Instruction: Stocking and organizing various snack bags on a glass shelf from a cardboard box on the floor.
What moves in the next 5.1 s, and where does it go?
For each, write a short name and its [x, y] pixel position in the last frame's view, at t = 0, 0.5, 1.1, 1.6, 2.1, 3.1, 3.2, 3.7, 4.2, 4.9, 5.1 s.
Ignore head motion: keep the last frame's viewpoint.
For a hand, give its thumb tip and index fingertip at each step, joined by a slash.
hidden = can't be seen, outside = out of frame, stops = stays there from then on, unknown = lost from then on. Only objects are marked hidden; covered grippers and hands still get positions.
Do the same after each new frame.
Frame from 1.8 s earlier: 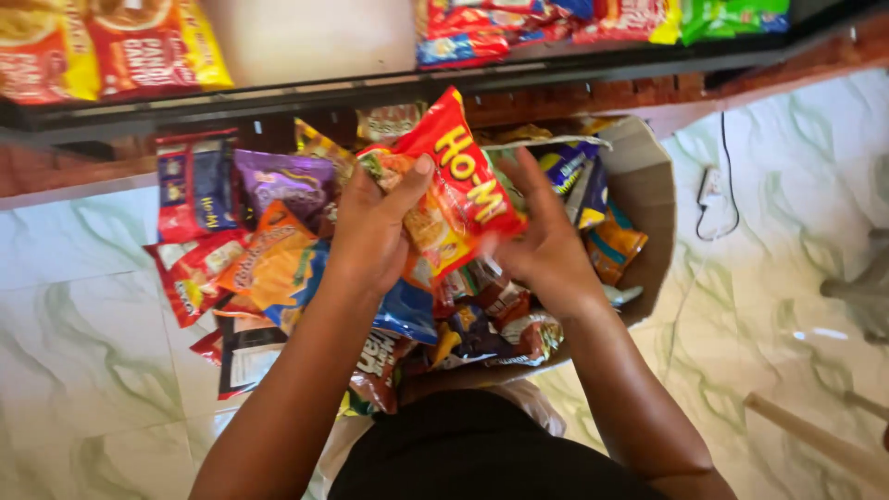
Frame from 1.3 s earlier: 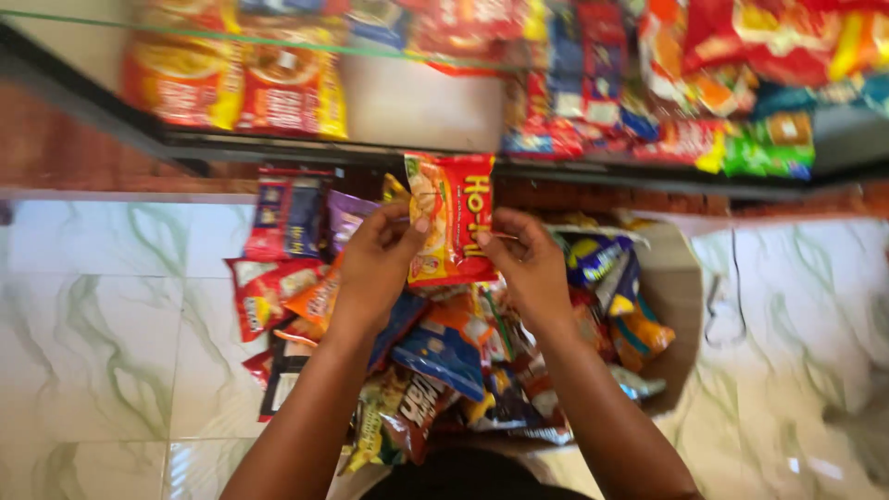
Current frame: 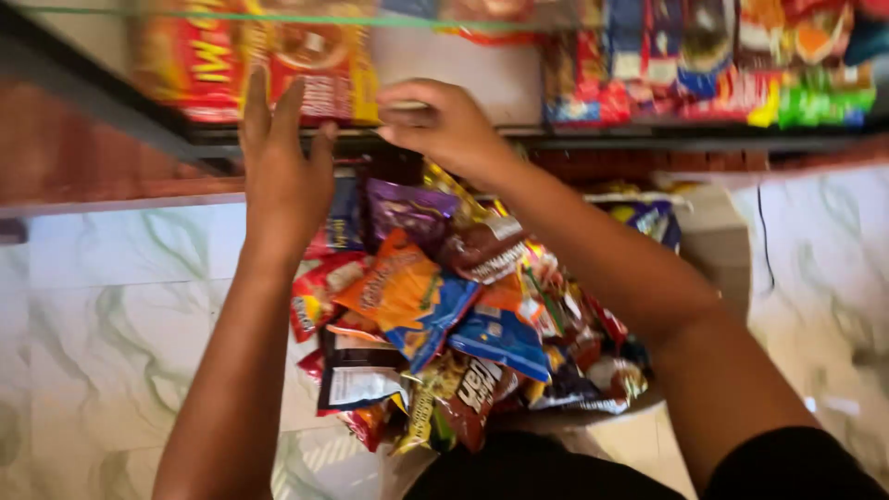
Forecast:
brown Mang Juan chicharron bag: [486, 247] [513, 250] [541, 213] outside outside hidden hidden hidden hidden hidden hidden
red Oishi prawn crackers bag: hidden [640, 301] [640, 301] [640, 301] [640, 301] [640, 301] [640, 301] [622, 296] [634, 305] [625, 187] [647, 50]
left hand: [330, 128]/[295, 76] [484, 268]/[489, 221] [525, 192]/[497, 172] outside outside unknown
right hand: [385, 133]/[380, 101] [509, 280]/[506, 226] [575, 254]/[608, 179] [633, 4]/outside outside [666, 16]/outside [727, 140]/[769, 91] [672, 302]/[673, 285] [654, 298]/[675, 276] [635, 262]/[699, 193] [648, 109]/[712, 40]

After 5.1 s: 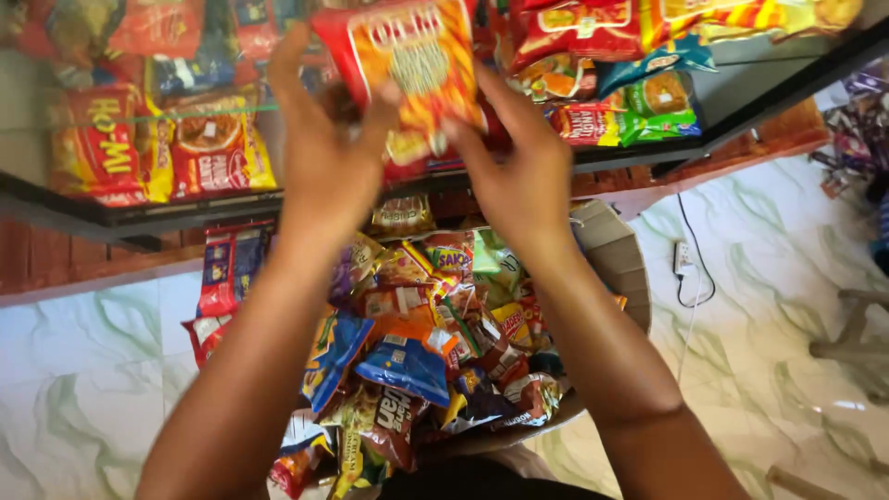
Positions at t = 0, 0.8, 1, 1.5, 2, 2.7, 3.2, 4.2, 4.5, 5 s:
red Oishi prawn crackers bag: [410, 76] hidden hidden hidden hidden [492, 48] stops
Piattos cheese chips bag: hidden hidden hidden [569, 250] [578, 265] [432, 221] [456, 215] outside outside outside
left hand: [386, 88]/[311, 37] [396, 29]/[379, 32] [394, 106]/[375, 76] [544, 255]/[534, 228] [557, 261]/[525, 237] [455, 237]/[422, 204] [408, 226]/[371, 187] outside [423, 15]/outside [471, 53]/outside
right hand: [449, 124]/[477, 59] [435, 94]/[439, 25] [489, 179]/[471, 125] [572, 268]/[591, 247] [605, 286]/[613, 249] [461, 301]/[471, 244] [487, 253]/[499, 198] [481, 34]/outside [501, 32]/outside [598, 6]/outside

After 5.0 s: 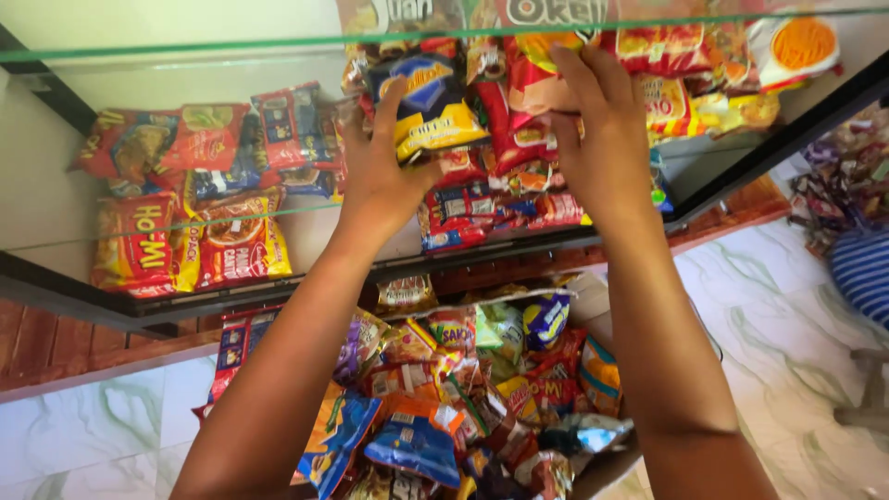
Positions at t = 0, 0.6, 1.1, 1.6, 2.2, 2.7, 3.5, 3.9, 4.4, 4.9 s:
Piattos cheese chips bag: [431, 104] [460, 123] stops
red and yellow Okeji snack bag: [549, 62] outside outside outside outside outside hidden hidden hidden hidden
green Mang Juan chicharron bag: hidden [547, 18] outside outside outside outside hidden hidden hidden hidden
blue Cheese Ring snack bag: [547, 319] [547, 319] [547, 319] [547, 319] [547, 319] [547, 319] [546, 320] [535, 336] [547, 318] [562, 109]
left hand: [444, 165]/[394, 77] outside outside [458, 1]/outside [451, 11]/outside [457, 18]/outside [520, 325]/[525, 302] [535, 380]/[509, 317] [557, 323]/[503, 275] [570, 170]/[543, 75]
right hand: [545, 127]/[556, 50] [436, 26]/outside [491, 53]/outside outside [495, 12]/outside [533, 49]/outside [548, 335]/[546, 308] [530, 343]/[538, 318] [613, 375]/[627, 313] [605, 104]/[613, 78]

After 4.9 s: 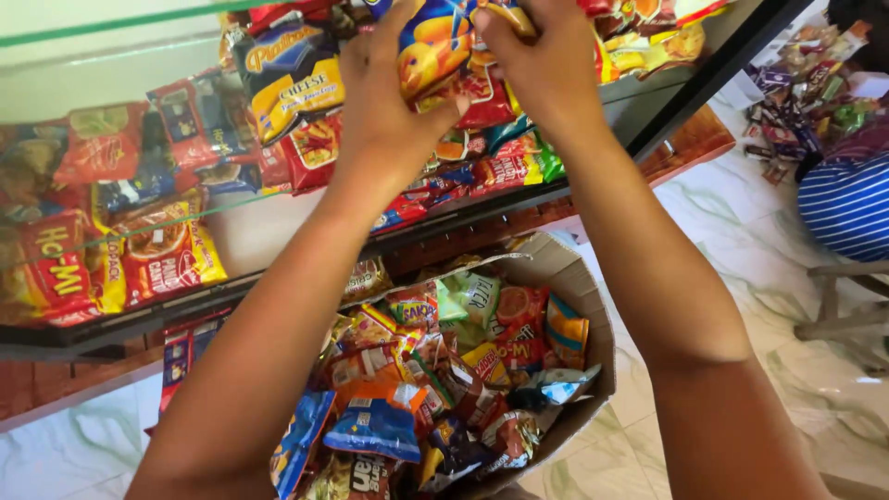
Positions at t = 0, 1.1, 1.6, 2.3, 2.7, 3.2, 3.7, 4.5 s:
blue Cheese Ring snack bag: [444, 42] outside outside outside outside [473, 1] hidden hidden
teal Fishda snack bag: [556, 387] [556, 387] [556, 387] [556, 387] [556, 387] [556, 387] [556, 387] [499, 318]
left hand: [461, 106]/[402, 2] [451, 128]/outside [474, 109]/outside [540, 41]/outside [505, 62]/outside [463, 91]/[469, 3] [530, 246]/[528, 212] [488, 317]/[476, 289]
right hand: [481, 28]/outside outside [646, 24]/outside [678, 29]/outside [651, 30]/outside [591, 58]/outside [572, 244]/[581, 212] [508, 304]/[519, 257]

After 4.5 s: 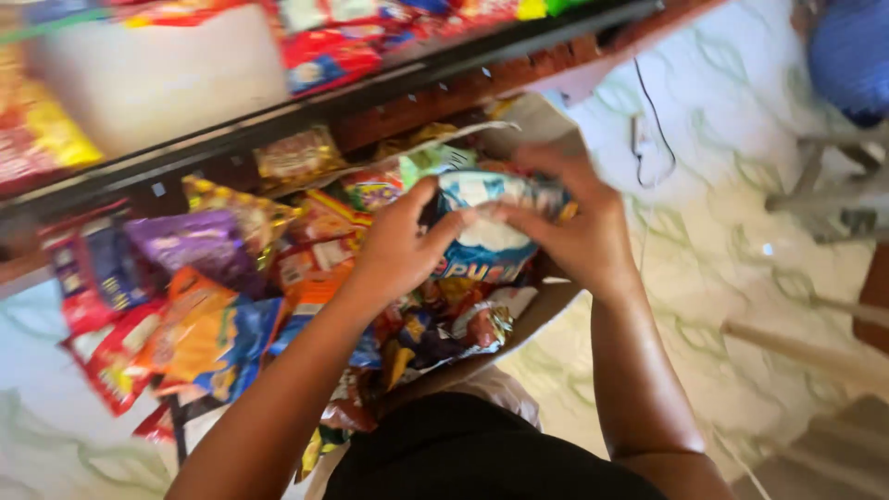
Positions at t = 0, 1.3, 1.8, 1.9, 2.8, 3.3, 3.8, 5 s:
teal Fishda snack bag: [489, 229] [264, 156] [109, 190] outside outside hidden hidden hidden
red and blue Ho-Mi noodle pack: hidden hidden hidden hidden hidden hidden [487, 225] [248, 180]
left hand: [475, 226]/[461, 189] [246, 249]/[225, 182] outside outside outside [317, 141]/[313, 123] [471, 211]/[469, 203] [254, 212]/[230, 185]
right hand: [505, 215]/[527, 156] [344, 183]/[356, 136] [233, 192]/[229, 141] [99, 84]/[106, 33] outside [394, 163]/[373, 135] [499, 219]/[494, 200] [299, 181]/[321, 153]

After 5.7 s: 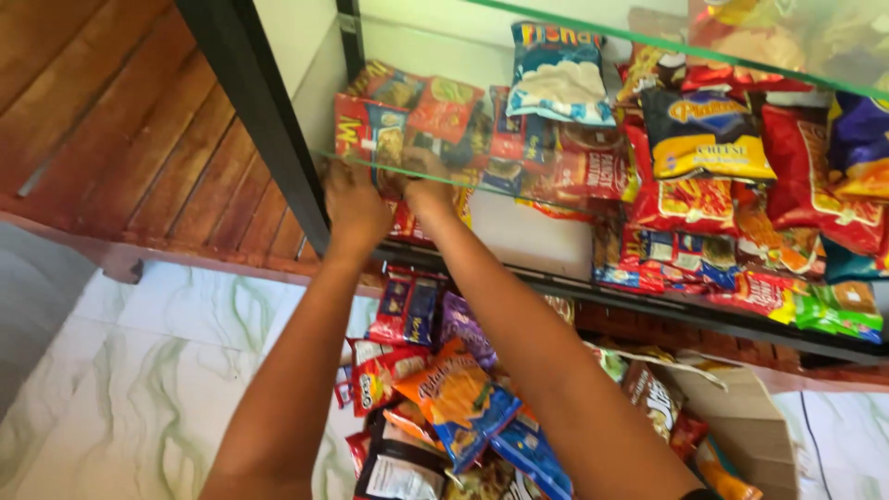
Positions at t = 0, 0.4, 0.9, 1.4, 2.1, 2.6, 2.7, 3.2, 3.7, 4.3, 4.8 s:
red and blue Ho-Mi noodle pack: [368, 135] [359, 143] [369, 161] stops
orange instant noodle pack: hidden hidden hidden [709, 415] [701, 443] [715, 402] [685, 389] [517, 309] [444, 163] [443, 184] [443, 184]
orange and blue Potato Fries bag: [461, 400] [461, 400] [461, 400] [461, 400] [461, 400] [461, 400] [461, 400] [461, 400] [461, 400] [468, 374] [552, 305]
left hand: [375, 185]/[352, 157] [374, 187]/[344, 157] [536, 281]/[532, 254] [657, 407]/[660, 396] [674, 440]/[704, 394] [677, 418]/[651, 375] [660, 410]/[636, 365] [506, 314]/[500, 300] [433, 187]/[418, 167] [450, 336]/[429, 320] [514, 336]/[461, 268]
right hand: [389, 172]/[400, 155] [373, 176]/[383, 163] [565, 296]/[563, 276] [706, 415]/[705, 400] [696, 450]/[700, 430] [710, 405]/[716, 377] [682, 387]/[674, 367] [552, 307]/[551, 292] [446, 174]/[461, 160] [482, 366]/[494, 345] [560, 339]/[589, 304]

